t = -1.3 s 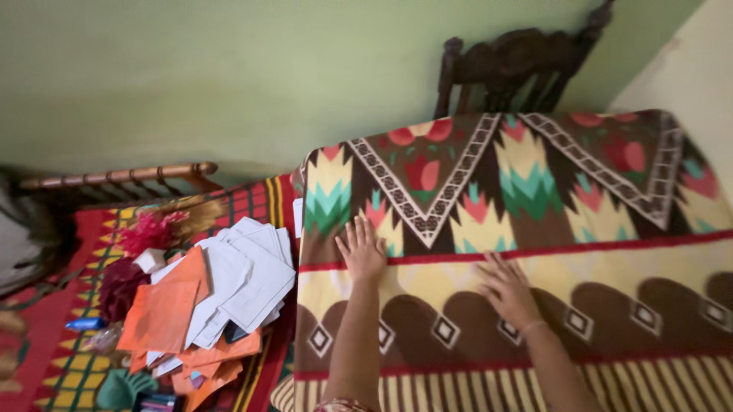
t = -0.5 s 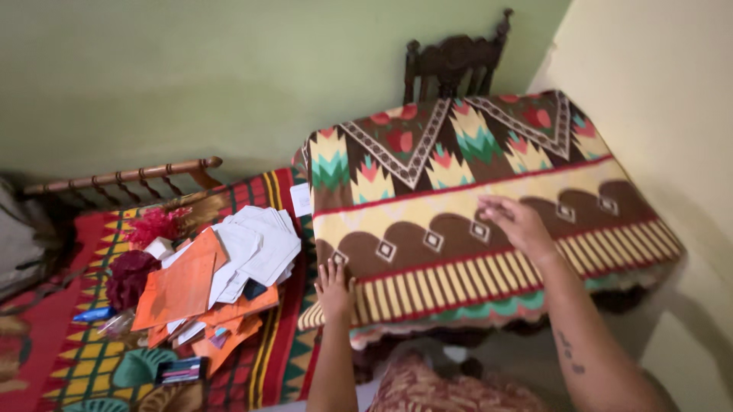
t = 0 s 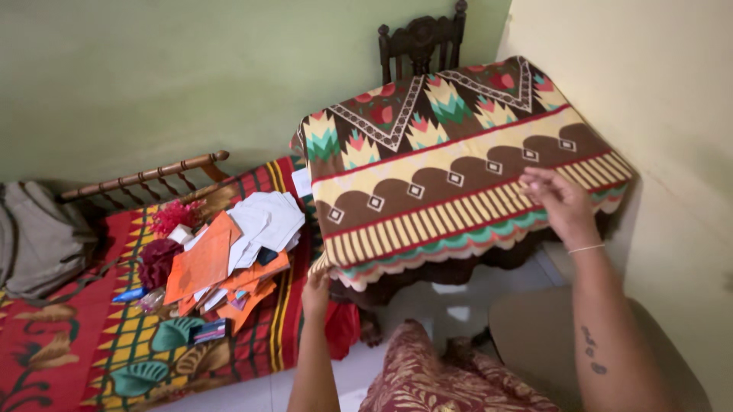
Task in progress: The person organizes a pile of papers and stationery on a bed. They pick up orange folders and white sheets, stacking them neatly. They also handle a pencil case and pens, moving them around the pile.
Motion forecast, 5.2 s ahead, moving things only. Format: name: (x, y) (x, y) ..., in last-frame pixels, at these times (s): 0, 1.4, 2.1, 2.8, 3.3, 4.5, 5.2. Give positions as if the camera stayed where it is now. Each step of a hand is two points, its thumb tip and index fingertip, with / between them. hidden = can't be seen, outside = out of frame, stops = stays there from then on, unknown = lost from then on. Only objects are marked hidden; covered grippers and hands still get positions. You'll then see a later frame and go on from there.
orange plastic folder: (198, 267) (198, 267) (198, 267) (198, 267) (216, 279) (186, 237) (191, 232)
left hand: (326, 274)/(324, 268) (90, 389)/(94, 380) (119, 348)/(124, 342) (171, 302)/(176, 300) (197, 288)/(202, 286) (172, 254)/(157, 247) (157, 249)/(154, 245)
right hand: (534, 184)/(527, 172) (232, 232)/(229, 224) (219, 197)/(215, 193) (222, 223)/(220, 216) (244, 264)/(243, 254) (193, 214)/(198, 212) (133, 194)/(131, 196)

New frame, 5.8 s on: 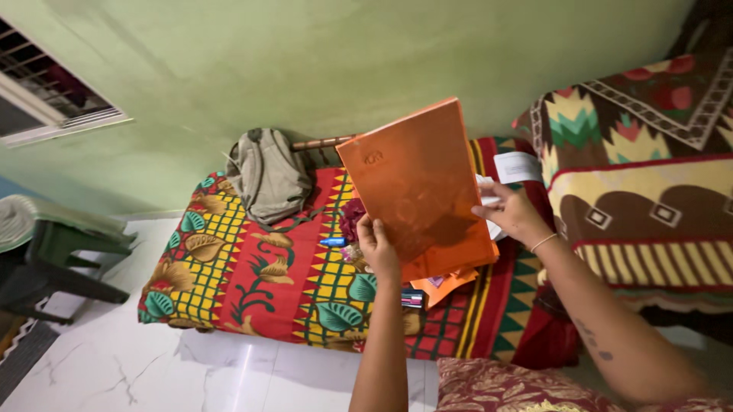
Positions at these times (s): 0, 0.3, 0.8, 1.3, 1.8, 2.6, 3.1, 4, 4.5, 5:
orange plastic folder: (418, 189) (438, 175) (565, 148) (635, 142) (635, 155) stops
orange plastic folder: (399, 232) (399, 232) (399, 232) (399, 232) (399, 232) (399, 232) (399, 232) (410, 232) (407, 239) (410, 207)
left hand: (377, 221)/(378, 214) (400, 203)/(400, 198) (539, 158)/(530, 148) (615, 174)/(599, 164) (589, 185)/(567, 175) (434, 252)/(423, 245) (350, 293)/(346, 290) (381, 235)/(379, 235) (389, 241)/(387, 242) (377, 260)/(375, 258)
right hand: (473, 210)/(476, 188) (514, 199)/(512, 177) (646, 170)/(642, 151) (683, 173)/(683, 162) (691, 183)/(697, 174) (546, 188)/(555, 168) (453, 219)/(456, 198) (438, 229)/(445, 220) (435, 238)/(441, 229) (430, 202)/(430, 200)

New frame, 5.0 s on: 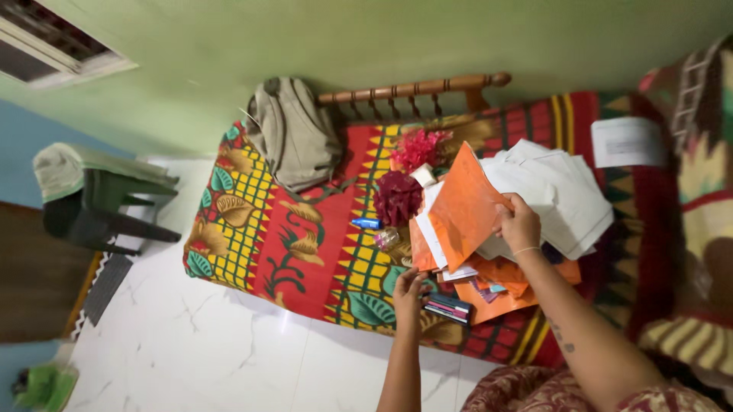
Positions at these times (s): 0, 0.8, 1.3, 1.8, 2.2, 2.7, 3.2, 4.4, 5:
orange plastic folder: (466, 208) (608, 319) outside outside outside outside outside outside outside
left hand: (420, 277)/(416, 270) (525, 309)/(524, 300) (699, 234)/(694, 215) outside outside outside/(711, 180) (694, 197)/(686, 167) (665, 257)/(645, 244) (479, 367)/(473, 356)
right hand: (496, 205)/(496, 201) outside outside outside outside outside outside outside (607, 330)/(622, 295)

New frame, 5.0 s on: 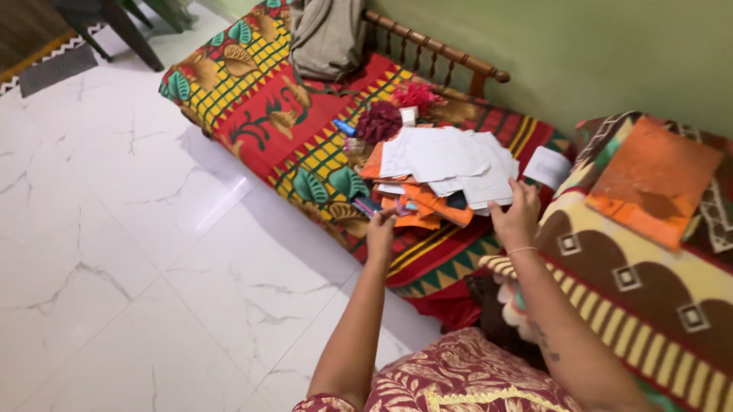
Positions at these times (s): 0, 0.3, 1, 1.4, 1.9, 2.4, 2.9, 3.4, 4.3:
dark pencil case with pens: (366, 207) (366, 207) (366, 207) (366, 207) (366, 207) (376, 192) (371, 199) (377, 155) (485, 132)
left hand: (393, 217)/(394, 210) (323, 225)/(324, 218) (318, 204)/(319, 199) (327, 164)/(330, 163) (334, 161)/(337, 161) (332, 162)/(336, 163) (331, 173)/(334, 175) (378, 168)/(375, 165) (481, 135)/(486, 139)
right hand: (490, 204)/(511, 181) (435, 205)/(451, 181) (445, 174)/(461, 156) (436, 126)/(449, 113) (412, 150)/(420, 141) (380, 208)/(386, 199) (378, 215)/(382, 205) (370, 179)/(391, 158) (468, 156)/(507, 134)

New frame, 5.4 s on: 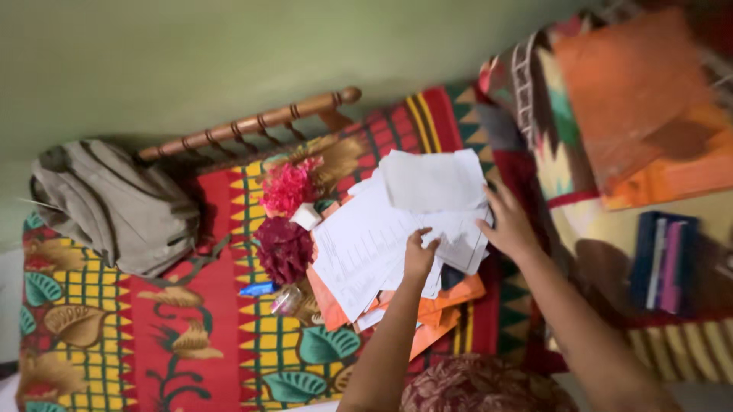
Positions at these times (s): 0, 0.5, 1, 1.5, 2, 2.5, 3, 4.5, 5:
bunch of white printed sheets: (407, 223) (408, 229) (399, 224) (370, 253) (356, 275) (349, 285) (354, 299) (339, 277) outside
left hand: (437, 243)/(429, 233) (423, 225)/(422, 216) (400, 241)/(376, 236) (354, 286)/(331, 286) (342, 313)/(311, 315) (335, 334)/(302, 333) (343, 343)/(311, 341) (353, 298)/(365, 270) (483, 339)/(490, 319)
right hand: (476, 223)/(484, 188) (449, 226)/(448, 218) (414, 262)/(410, 255) (440, 279)/(437, 232) (432, 279)/(429, 247) (413, 282)/(387, 251) (396, 261)/(380, 250) (367, 336)/(363, 324) outside

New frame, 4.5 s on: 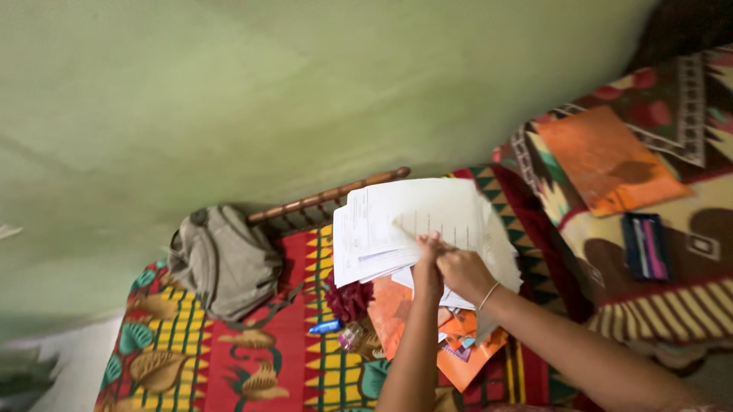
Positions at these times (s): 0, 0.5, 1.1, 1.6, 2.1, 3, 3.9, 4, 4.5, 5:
dark pencil case with pens: (646, 246) (646, 246) (646, 246) (646, 246) (646, 246) (646, 246) (661, 216) (697, 203) outside outside
bunch of white printed sheets: (418, 229) (613, 283) outside outside outside outside outside stops
left hand: (427, 240)/(433, 234) (515, 251)/(519, 245) outside outside outside outside/(716, 128) (668, 234)/(635, 215) (701, 223)/(669, 199) outside (720, 223)/(701, 203)
right hand: (439, 256)/(435, 254) (561, 300)/(533, 286) outside outside outside outside (699, 202)/(683, 181) (710, 201)/(692, 189) outside outside

